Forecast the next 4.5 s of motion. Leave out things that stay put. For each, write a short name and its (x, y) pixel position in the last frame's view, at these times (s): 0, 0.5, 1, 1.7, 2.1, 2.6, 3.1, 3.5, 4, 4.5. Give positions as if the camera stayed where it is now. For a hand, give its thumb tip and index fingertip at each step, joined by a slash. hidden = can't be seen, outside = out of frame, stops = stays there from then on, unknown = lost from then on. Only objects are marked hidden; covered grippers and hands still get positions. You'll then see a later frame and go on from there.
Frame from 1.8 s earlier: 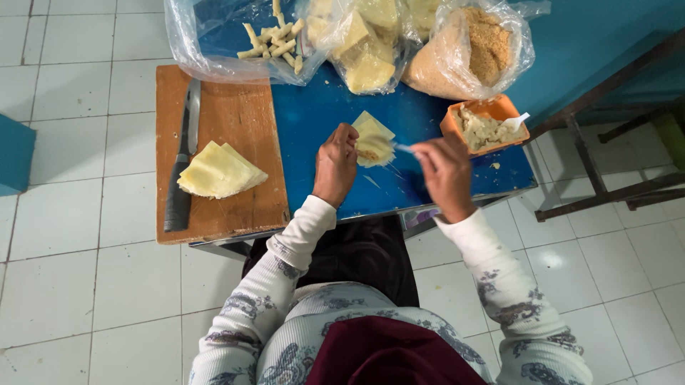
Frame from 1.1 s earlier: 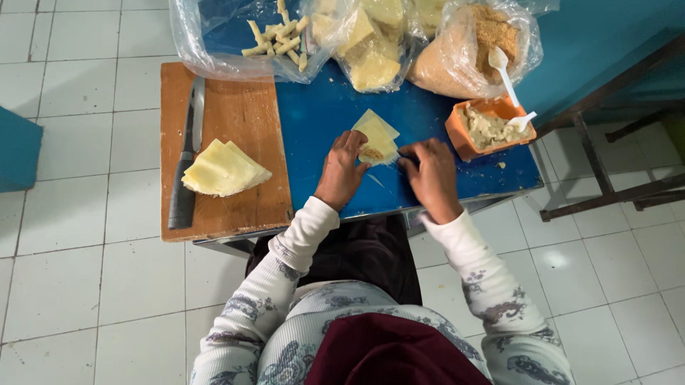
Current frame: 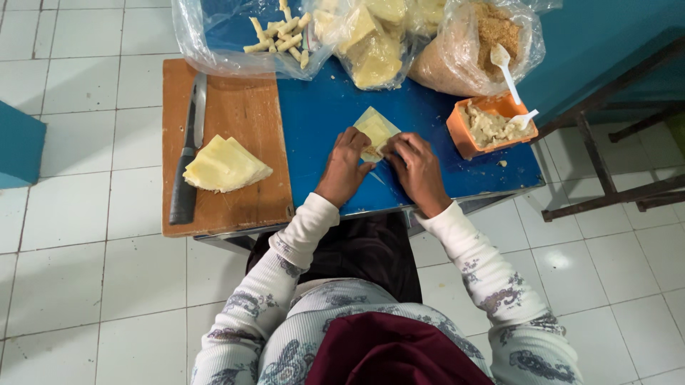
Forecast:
thin yellow pastry wrapper: (375, 140) (374, 135) (374, 138) (373, 138) (374, 137) (375, 138) (373, 138) (373, 139) (373, 130) (377, 115)
left hand: (375, 167)/(372, 141) (367, 134)/(370, 134) (372, 145)/(373, 137) (370, 125)/(370, 126) (374, 135)/(371, 132) (371, 135)/(371, 131) (374, 131)/(375, 130) (369, 138)/(374, 127) (359, 136)/(357, 111) (366, 129)/(350, 114)
right hand: (389, 155)/(387, 146) (381, 140)/(382, 135) (374, 148)/(375, 140) (372, 140)/(373, 131) (373, 140)/(373, 131) (377, 143)/(381, 129) (370, 143)/(377, 135) (376, 135)/(374, 131) (382, 136)/(374, 115) (368, 117)/(361, 81)

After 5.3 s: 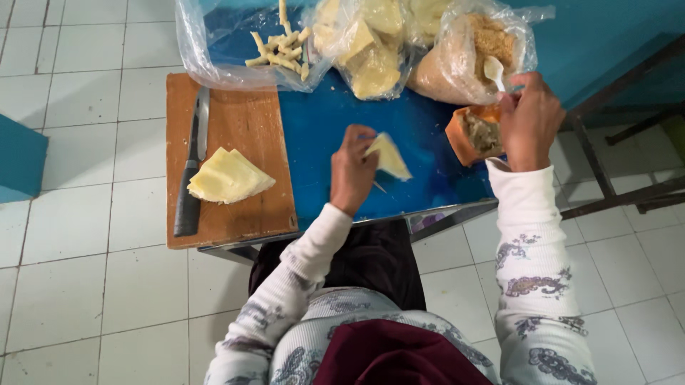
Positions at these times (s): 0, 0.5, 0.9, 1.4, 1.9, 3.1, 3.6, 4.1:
long white plastic spoon: (500, 83) (496, 67) (490, 84) (503, 81) (419, 146) (494, 102) (501, 80) (501, 80)
thin yellow pastry wrapper: (387, 156) (364, 180) stops
left hand: (377, 149)/(375, 133) (347, 187)/(342, 158) (344, 189)/(338, 161) (344, 189)/(337, 160) (344, 190)/(332, 157) (341, 181)/(339, 182) (344, 181)/(343, 175) (347, 181)/(347, 167)
right hand: (499, 92)/(513, 78) (506, 60)/(500, 55) (495, 89)/(496, 81) (511, 88)/(511, 81) (438, 158)/(432, 151) (515, 117)/(507, 111) (410, 169)/(410, 160) (388, 181)/(392, 181)

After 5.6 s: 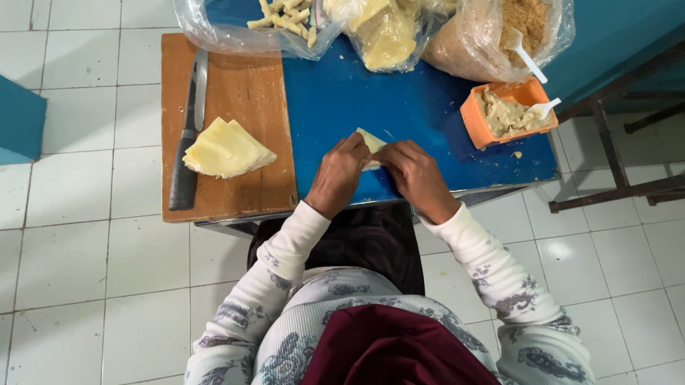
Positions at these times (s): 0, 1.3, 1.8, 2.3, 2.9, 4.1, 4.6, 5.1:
left hand: (368, 158)/(365, 158) (369, 156)/(366, 154) (366, 149)/(362, 152) (368, 157)/(363, 153) (364, 178)/(363, 154) (367, 185)/(371, 164) (356, 171)/(354, 156) (352, 165)/(343, 161)
right hand: (391, 164)/(378, 156) (381, 160)/(382, 151) (374, 160)/(377, 150) (380, 162)/(373, 152) (385, 154)/(367, 129) (534, 28)/(523, 21) (541, 42)/(551, 29) (538, 73)/(538, 72)

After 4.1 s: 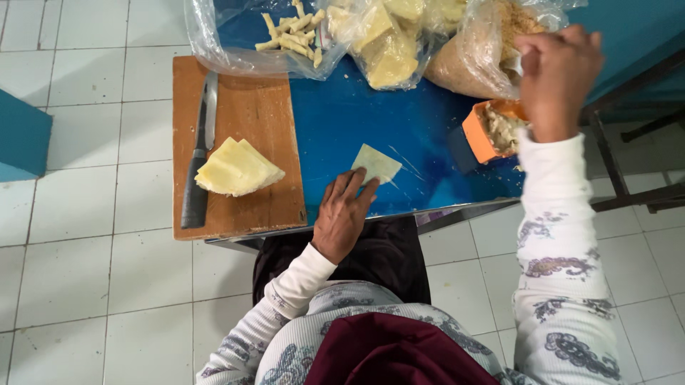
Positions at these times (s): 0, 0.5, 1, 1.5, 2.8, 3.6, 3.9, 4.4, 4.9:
long white plastic spoon: (518, 66) (518, 66) (520, 75) (530, 72) (425, 181) (518, 62) stops
thin yellow pastry wrapper: (376, 166) (374, 165) (374, 165) (386, 163) (376, 190) (378, 190) (377, 188) stops
left hand: (371, 199)/(375, 178) (361, 185)/(359, 170) (356, 179)/(347, 175) (386, 168)/(378, 161) (355, 191)/(352, 175) (367, 202)/(365, 185) (366, 201)/(367, 184) (362, 191)/(365, 189) (370, 199)/(366, 191)
right hand: (531, 46)/(521, 39) (539, 59)/(548, 47) (536, 88)/(536, 87) (542, 92)/(542, 83) (452, 195)/(449, 188) (405, 222)/(390, 212) (388, 219)/(398, 196) (383, 191)/(384, 190) (375, 198)/(380, 191)

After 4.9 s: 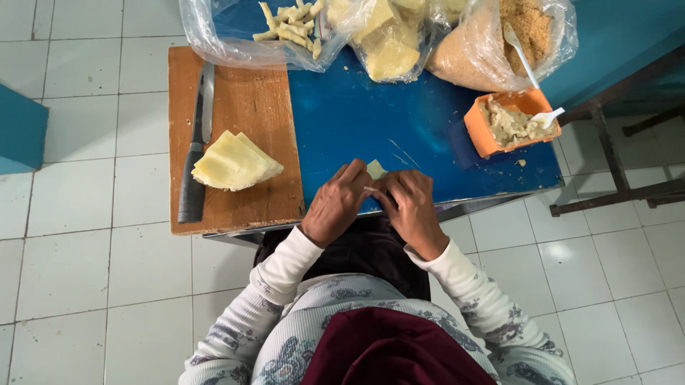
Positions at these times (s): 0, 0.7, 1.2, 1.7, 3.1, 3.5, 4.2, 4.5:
thin yellow pastry wrapper: (374, 180) (372, 179) (373, 177) (371, 163) hidden hidden hidden hidden
stack of yellow pastry wrappers: (232, 161) (232, 161) (232, 161) (232, 161) (234, 163) (291, 141) (359, 161) (357, 162)
left hand: (370, 193)/(366, 185) (369, 191)/(366, 180) (367, 185)/(366, 176) (348, 188)/(346, 177) (227, 181)/(208, 146) (264, 185)/(247, 150) (350, 163)/(347, 149) (351, 161)/(355, 147)
right hand: (375, 192)/(380, 185) (375, 185)/(377, 179) (382, 186)/(376, 177) (390, 170)/(375, 145) (242, 172)/(228, 125) (306, 136)/(298, 98) (373, 160)/(376, 154) (372, 164)/(374, 157)

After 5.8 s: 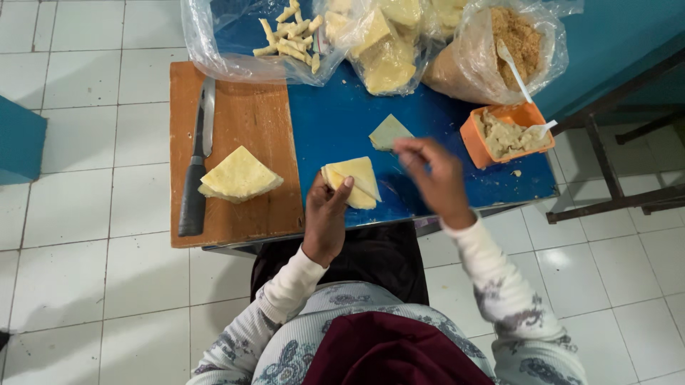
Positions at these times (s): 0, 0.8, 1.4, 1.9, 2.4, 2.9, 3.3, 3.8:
thin yellow pastry wrapper: hidden hidden hidden hidden (376, 170) (390, 141) (385, 149) (392, 144)
left hand: (350, 177)/(350, 168) (341, 178)/(347, 168) (338, 174)/(350, 162) (353, 174)/(355, 170) (355, 176)/(355, 174) (348, 181)/(344, 181) (353, 178)/(347, 178) (355, 178)/(353, 174)
right hand: (397, 158)/(394, 146) (400, 133)/(395, 127) (388, 161)/(385, 149) (373, 171)/(372, 170) (391, 165)/(384, 166) (396, 149)/(396, 144) (395, 158)/(391, 152) (385, 167)/(384, 170)

